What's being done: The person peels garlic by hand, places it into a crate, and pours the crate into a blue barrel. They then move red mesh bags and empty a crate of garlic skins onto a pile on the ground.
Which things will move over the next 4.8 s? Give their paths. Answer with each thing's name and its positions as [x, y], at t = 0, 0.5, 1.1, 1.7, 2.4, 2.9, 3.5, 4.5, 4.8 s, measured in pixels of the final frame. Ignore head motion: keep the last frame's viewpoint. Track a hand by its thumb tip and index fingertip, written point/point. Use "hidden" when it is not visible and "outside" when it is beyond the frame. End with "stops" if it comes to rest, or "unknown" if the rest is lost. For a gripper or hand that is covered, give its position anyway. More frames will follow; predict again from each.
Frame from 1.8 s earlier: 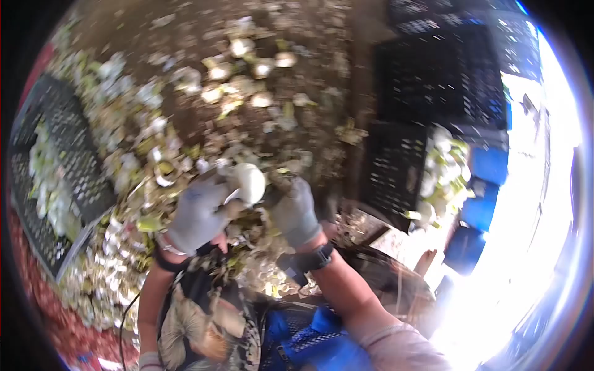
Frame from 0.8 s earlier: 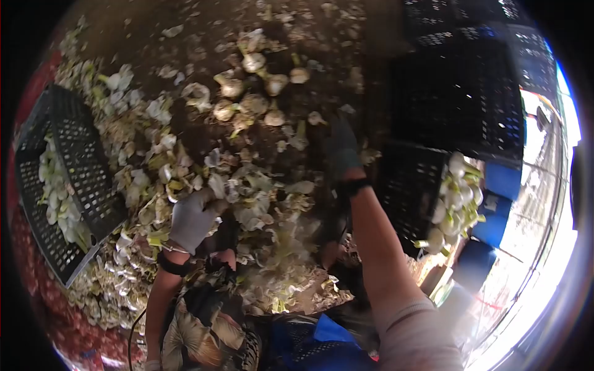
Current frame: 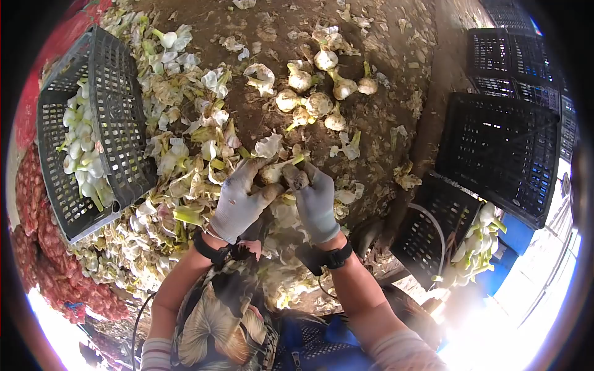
small garlic bulb with stem: [271, 173] [250, 181] [250, 172] [270, 190] hidden hidden hidden hidden hidden
large garlic bulb with green stem: hidden hidden hidden hidden hidden [258, 152] [249, 179] [246, 183] [247, 186]
left hand: [275, 190]/[270, 162] [238, 172]/[261, 172] [236, 181]/[243, 180] [261, 211]/[254, 207] [220, 192]/[220, 187] [252, 172]/[249, 150] [249, 193]/[239, 165] [248, 181]/[247, 171] [236, 179]/[242, 167]
right hand: [288, 169]/[287, 170] [282, 189]/[275, 170] [289, 180]/[285, 169] [288, 194]/[281, 184] [297, 155]/[301, 138] [269, 169]/[262, 150] [271, 171]/[272, 163] [273, 185]/[272, 178] [271, 184]/[270, 182]

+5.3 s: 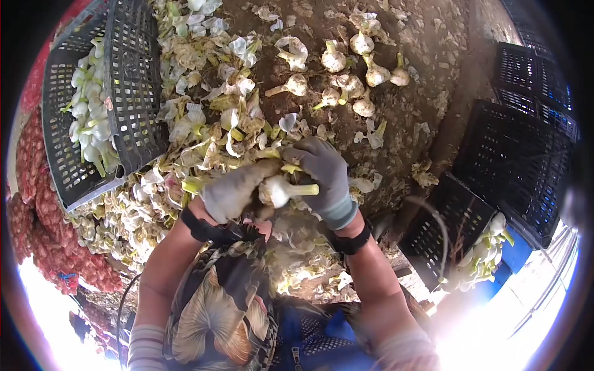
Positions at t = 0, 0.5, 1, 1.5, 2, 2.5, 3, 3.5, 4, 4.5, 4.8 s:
large garlic bulb with green stem: [275, 191] [287, 182] [330, 176] [383, 217] [491, 290] [458, 288] hidden hidden hidden hidden hidden
garlic bulb with long stem: [296, 85] [296, 85] [296, 85] [296, 85] [296, 85] [296, 85] [296, 85] [282, 118] [271, 130] [266, 151] [279, 157]
left hand: [271, 198]/[283, 171] [268, 160]/[271, 161] [259, 179]/[246, 155] [315, 166]/[318, 150] [230, 172]/[226, 152] [212, 153]/[214, 143] [262, 144]/[264, 134] [287, 135]/[273, 100] [281, 141]/[276, 114] [271, 174]/[270, 140] [286, 163]/[290, 144]
right hand: [297, 172]/[286, 151] [311, 171]/[305, 163] [358, 171]/[334, 161] [400, 225]/[401, 215] [489, 298]/[494, 295] [457, 288]/[459, 285] [386, 171]/[393, 148] [297, 113]/[294, 107] [301, 133]/[300, 123] [303, 147]/[292, 123] [302, 155]/[306, 130]

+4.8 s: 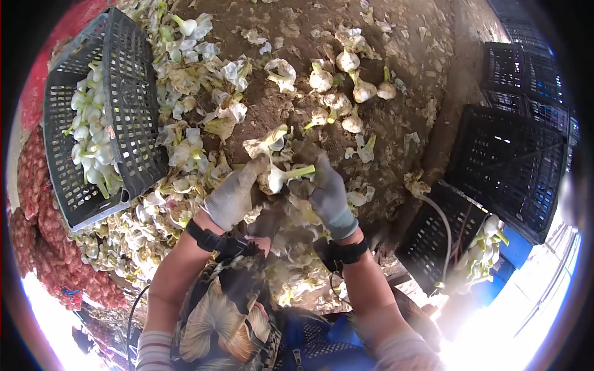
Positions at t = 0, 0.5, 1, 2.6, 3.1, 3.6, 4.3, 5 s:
garlic bulb with long stem: [272, 179] [294, 173] [297, 191] [311, 206] [330, 200] [101, 159] hidden hidden
small garlic bulb with green stem: [319, 116] [319, 116] [319, 116] [319, 116] [319, 116] [319, 116] [271, 159] [266, 166]
left hand: [278, 185]/[281, 167] [262, 177]/[258, 155] [281, 192]/[285, 177] [296, 223]/[300, 218] [286, 205]/[289, 209] [253, 194]/[260, 192] [273, 170]/[262, 140] [267, 175]/[265, 151]
right hand: [293, 177]/[295, 153] [313, 182]/[315, 168] [315, 194]/[313, 185] [333, 201]/[332, 201] [344, 199]/[328, 190] [283, 180]/[279, 173] [286, 161]/[286, 149] [284, 164]/[278, 150]

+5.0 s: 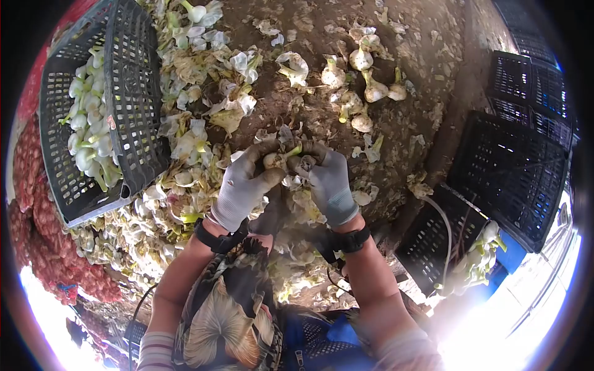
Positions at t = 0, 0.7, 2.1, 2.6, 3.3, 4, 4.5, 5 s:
small garlic bulb with green stem: [274, 162] [266, 164] [303, 170] [289, 172] [289, 186] [291, 190] [279, 175] [130, 161]
left hand: [280, 173]/[277, 147] [272, 162]/[275, 152] [274, 184]/[274, 169] [268, 180]/[278, 166] [268, 191]/[278, 176] [284, 193]/[288, 176] [266, 171]/[272, 168] [124, 174]/[113, 153]
right hand: [297, 162]/[291, 147] [286, 171]/[283, 157] [321, 171]/[318, 158] [301, 184]/[306, 171] [310, 183]/[305, 174] [309, 179]/[303, 175] [306, 180]/[303, 179] [341, 144]/[340, 131]

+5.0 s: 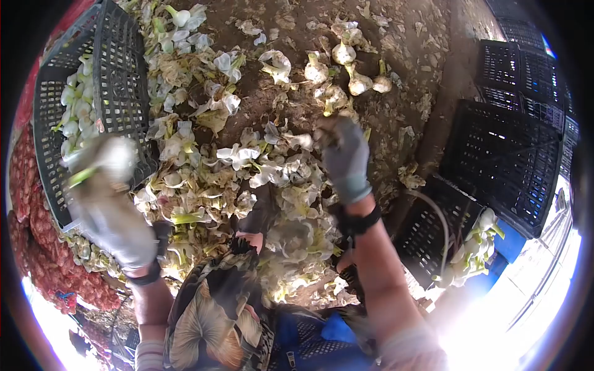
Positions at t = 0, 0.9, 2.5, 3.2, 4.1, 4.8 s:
garlic bulb with short stem: [335, 97] [290, 141] [312, 158] [281, 189] hidden hidden
round garlic bulb with stem: [348, 115] [348, 115] [348, 115] [348, 115] [348, 115] [291, 134]
left hand: [110, 172]/[100, 152] [290, 158]/[282, 121] [244, 196]/[232, 181] [281, 210]/[286, 176] [225, 171]/[222, 154] [292, 146]/[290, 133]
right hand: [325, 137]/[322, 123] [308, 128]/[305, 119] [336, 159]/[336, 147] [306, 197]/[310, 177] [501, 253]/[504, 246] [311, 147]/[310, 121]

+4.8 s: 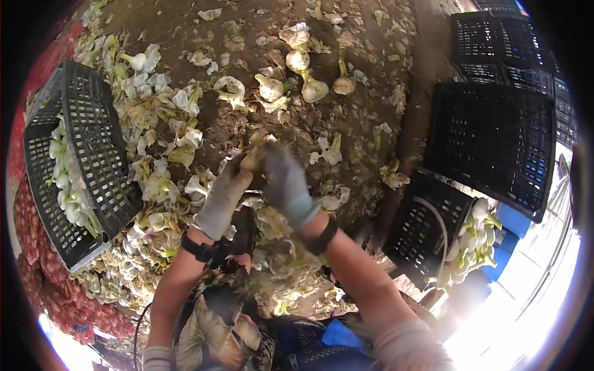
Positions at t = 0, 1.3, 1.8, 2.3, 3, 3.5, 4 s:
round garlic bulb with stem: [253, 158] [240, 203] [247, 188] hidden hidden hidden hidden
garlic bulb with thick stem: [271, 89] [271, 89] [271, 89] [271, 89] [273, 83] [242, 147] [232, 155]
left hand: [246, 175]/[247, 160] [241, 214]/[240, 190] [235, 190]/[240, 177] unknown
right hand: [270, 170]/[263, 145] [269, 183]/[256, 167] [271, 190]/[263, 173] [291, 201]/[286, 190] [265, 90]/[273, 76] [263, 141]/[262, 131] [254, 157]/[252, 137]

